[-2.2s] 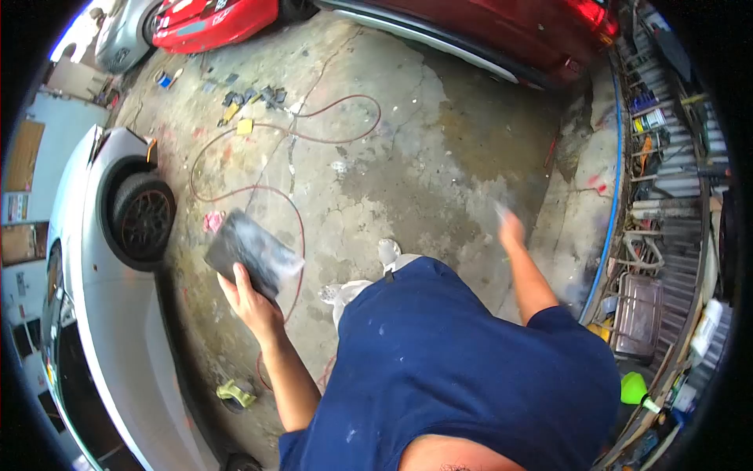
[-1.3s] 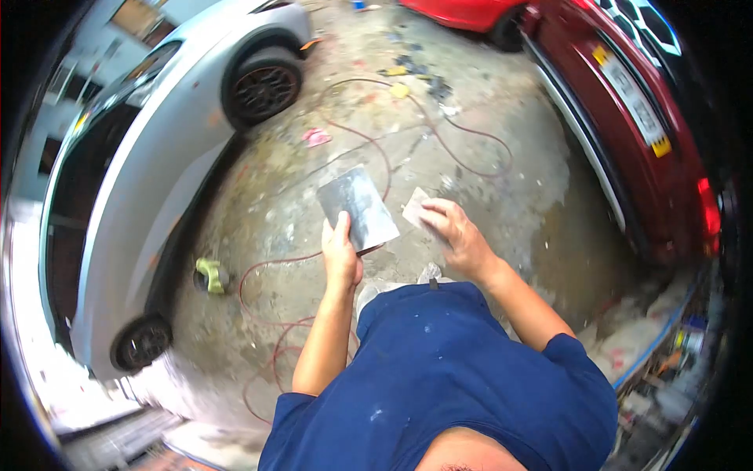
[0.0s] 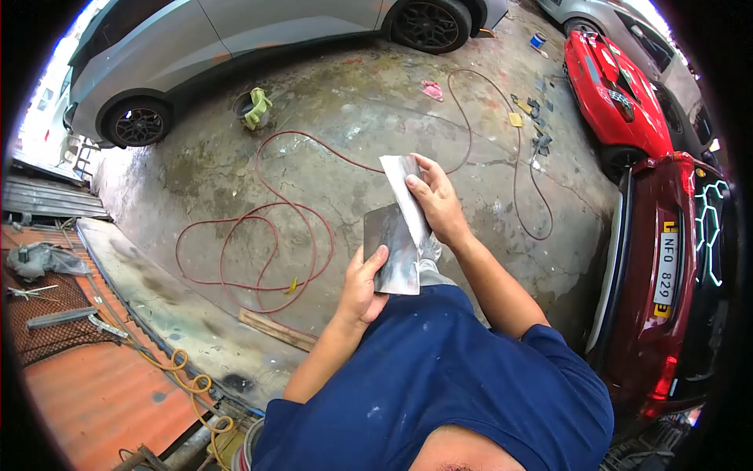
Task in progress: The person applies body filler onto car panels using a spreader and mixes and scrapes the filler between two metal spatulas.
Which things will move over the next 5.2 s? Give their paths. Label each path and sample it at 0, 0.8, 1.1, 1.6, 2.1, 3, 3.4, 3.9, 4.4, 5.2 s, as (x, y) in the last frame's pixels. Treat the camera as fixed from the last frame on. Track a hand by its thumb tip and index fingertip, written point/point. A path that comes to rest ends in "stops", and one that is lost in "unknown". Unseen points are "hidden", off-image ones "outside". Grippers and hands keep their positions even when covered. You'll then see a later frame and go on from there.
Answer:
dark streaked metal spatula: (391, 248) (377, 236) (346, 210) (299, 241) (312, 251) (367, 215) (359, 224) (376, 245) (381, 237) (437, 199)
light gray metal spatula: (405, 195) (417, 245) (428, 261) (389, 276) (377, 291) (418, 267) (442, 224) (424, 240) (450, 198) (377, 218)
left hand: (381, 247)/(385, 233) (369, 231)/(374, 215) (334, 218)/(340, 199) (295, 209)/(310, 214) (298, 221)/(317, 225) (358, 213)/(358, 202) (347, 220)/(347, 202) (369, 230)/(377, 213) (373, 238)/(364, 212) (393, 247)/(401, 232)
right hand: (407, 182)/(410, 160) (414, 246)/(418, 202) (431, 256)/(438, 217) (395, 265)/(396, 234) (380, 285)/(388, 239) (419, 285)/(410, 269) (456, 248)/(446, 224) (434, 234)/(439, 218) (472, 204)/(463, 190) (438, 228)/(423, 218)

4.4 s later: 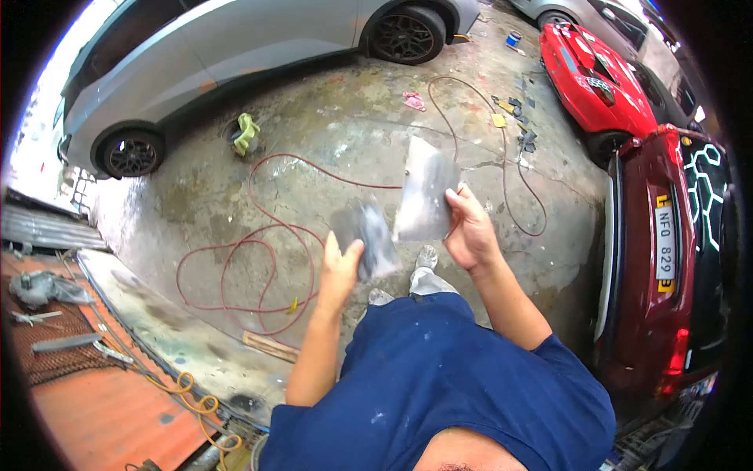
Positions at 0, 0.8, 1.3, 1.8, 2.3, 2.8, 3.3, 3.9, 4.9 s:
dark streaked metal spatula: (366, 239) (414, 195) (385, 266) (367, 248) (384, 217) (373, 231) (368, 245) (389, 206) (400, 239)
light gray metal spatula: (426, 192) (359, 219) (353, 206) (359, 205) (365, 237) (362, 244) (357, 231) (376, 247) (376, 238)
left hand: (358, 240)/(348, 217) (377, 245)/(383, 231) (362, 247)/(369, 235) (386, 253)/(382, 236) (381, 264)/(377, 234) (384, 263)/(380, 241) (380, 265)/(375, 241) (382, 274)/(378, 253) (380, 251)/(362, 218)
right hand: (448, 195)/(438, 183) (417, 222)/(403, 215) (408, 273)/(388, 252) (387, 263)/(364, 237) (405, 235)/(386, 208) (395, 245)/(378, 221) (382, 254)/(367, 232) (394, 221)/(387, 201) (399, 252)/(388, 232)

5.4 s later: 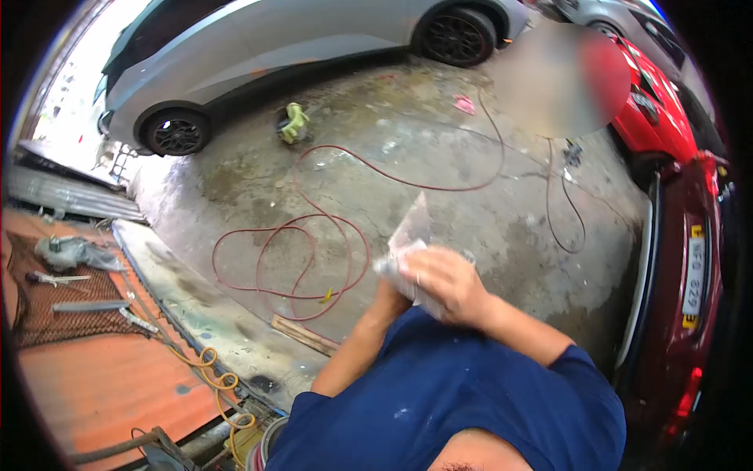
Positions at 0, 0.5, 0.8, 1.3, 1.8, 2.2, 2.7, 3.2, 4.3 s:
dark streaked metal spatula: (409, 277) (465, 200) (474, 252) (449, 217) (474, 181) (446, 256) (429, 243) (509, 212) (587, 155)
light gray metal spatula: (411, 227) (425, 255) (406, 243) (414, 237) (445, 256) (415, 232) (392, 227) (407, 221) (565, 131)
left hand: (421, 265)/(425, 245) (418, 266)/(424, 248) (385, 240)/(403, 230) (395, 261)/(418, 227) (441, 271)/(446, 244) (418, 242)/(418, 220) (382, 236)/(391, 222) (393, 236)/(403, 219) (563, 131)/(561, 130)
right hand: (426, 272)/(411, 251) (464, 212)/(461, 193) (470, 256)/(469, 232) (466, 236)/(454, 215) (481, 164)/(487, 154) (448, 236)/(451, 221) (462, 256)/(452, 244) (521, 218)/(515, 207) (596, 160)/(594, 157)

